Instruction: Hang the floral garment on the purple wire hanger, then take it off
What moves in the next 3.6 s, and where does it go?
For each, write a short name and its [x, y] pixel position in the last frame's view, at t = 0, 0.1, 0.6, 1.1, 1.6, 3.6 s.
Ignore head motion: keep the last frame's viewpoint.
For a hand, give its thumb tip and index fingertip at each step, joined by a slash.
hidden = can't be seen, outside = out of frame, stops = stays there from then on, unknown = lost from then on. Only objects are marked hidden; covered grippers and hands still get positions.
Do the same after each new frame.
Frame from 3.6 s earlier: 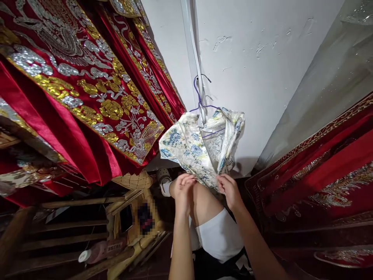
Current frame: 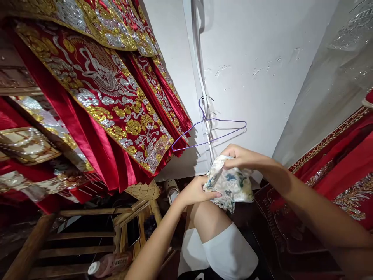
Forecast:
white floral garment: [228, 183] [227, 179] [215, 173] [215, 172] [212, 172] [222, 161]
left hand: [220, 192]/[210, 192] [212, 192]/[198, 190] [201, 191]/[192, 193] [177, 163]/[181, 156] [182, 157]/[184, 155] [183, 133]/[185, 140]
right hand: [224, 170]/[223, 174] [228, 155]/[221, 157] [225, 142]/[220, 144] [234, 145]/[233, 147] [230, 156]/[228, 156] [237, 156]/[233, 154]

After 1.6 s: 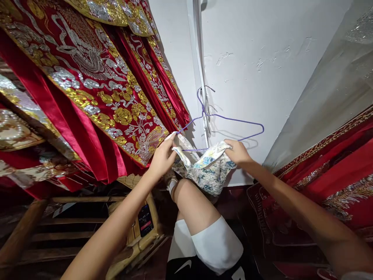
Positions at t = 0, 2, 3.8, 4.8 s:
white floral garment: [205, 166] [217, 156] [199, 156] [205, 149]
purple wire hanger: [213, 129] [203, 119] [200, 128] [207, 124]
left hand: [176, 150]/[178, 148] [177, 125]/[179, 133] unknown
right hand: [225, 151]/[223, 151] [232, 152]/[228, 150] [219, 157]/[214, 135] [215, 183]/[216, 194]

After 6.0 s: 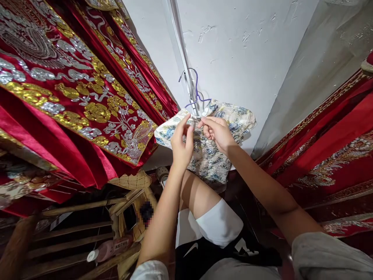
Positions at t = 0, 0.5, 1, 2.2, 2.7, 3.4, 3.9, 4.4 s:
white floral garment: [209, 142] [195, 139] [207, 163] [200, 157] [209, 149] [202, 151] [213, 141] [208, 147]
left hand: [195, 129]/[194, 121] [133, 131]/[140, 137] [178, 159]/[182, 162] [168, 169]/[168, 170] [172, 144]/[165, 148] [173, 124]/[178, 123] unknown
right hand: [199, 116]/[200, 128] [207, 152]/[210, 160] [211, 185]/[216, 193] [206, 128]/[208, 132] [227, 122]/[237, 127] [223, 138]/[223, 124] [241, 103]/[236, 109] [253, 109]/[238, 115]

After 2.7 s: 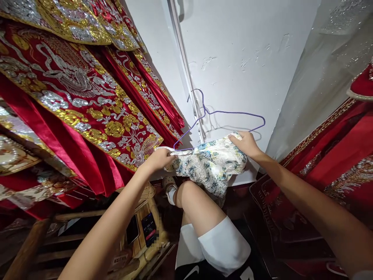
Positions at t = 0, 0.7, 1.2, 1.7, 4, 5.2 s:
white floral garment: [211, 162] [204, 164] [215, 154] [210, 160] [200, 162] [213, 156]
purple wire hanger: [214, 126] [214, 126] [202, 118] [198, 129] stops
left hand: [176, 156]/[169, 160] [178, 137]/[183, 136] unknown
right hand: [229, 136]/[240, 141] [225, 152]/[225, 138] [242, 119]/[238, 124] [254, 125]/[240, 129] [208, 191]/[212, 201] unknown

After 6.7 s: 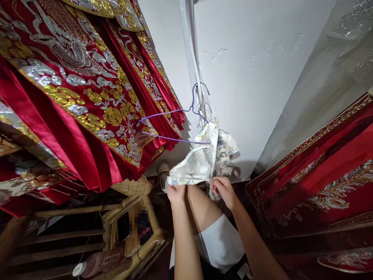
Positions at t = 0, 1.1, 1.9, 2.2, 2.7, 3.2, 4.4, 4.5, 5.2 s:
white floral garment: [203, 161] [222, 180] [212, 167] [208, 166] [202, 168] [204, 170] [215, 160] [214, 159] [179, 209]
purple wire hanger: [186, 126] [186, 126] [186, 126] [186, 126] [186, 126] [214, 129] [201, 121] [201, 121] [168, 180]
left hand: [172, 172]/[176, 163] [205, 183]/[203, 188] [177, 163]/[178, 161] [175, 173]/[176, 172] [179, 137]/[182, 133] [188, 126]/[188, 130] [168, 139]/[170, 145] [168, 139]/[171, 144] [157, 130]/[178, 144]
right hand: [210, 183]/[212, 192] [218, 156]/[213, 157] [234, 145]/[224, 140] [228, 144]/[219, 142] [216, 156]/[207, 154] [217, 156]/[207, 154] unknown

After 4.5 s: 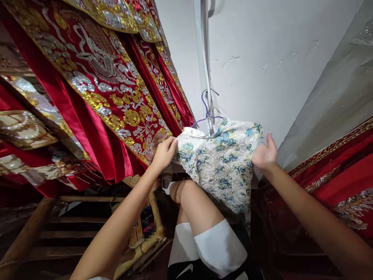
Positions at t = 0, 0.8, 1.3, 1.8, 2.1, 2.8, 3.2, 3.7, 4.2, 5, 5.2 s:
white floral garment: [220, 162] [183, 205] [212, 145] [216, 157] [209, 156] [212, 156] [213, 155] [216, 157] [223, 154] [208, 153] [215, 164]
purple wire hanger: [209, 124] [174, 178] [225, 114] [212, 130] stops
left hand: [177, 139]/[179, 144] [168, 131]/[186, 145] unknown
right hand: [264, 129]/[242, 128] [204, 173]/[195, 146] [243, 134]/[249, 111] [226, 186]/[225, 185] [215, 183]/[224, 192] [224, 182]/[227, 186] [227, 186]/[229, 193] [224, 140]/[229, 146] [223, 137]/[227, 142] [216, 173]/[220, 179] [225, 182]/[227, 189]

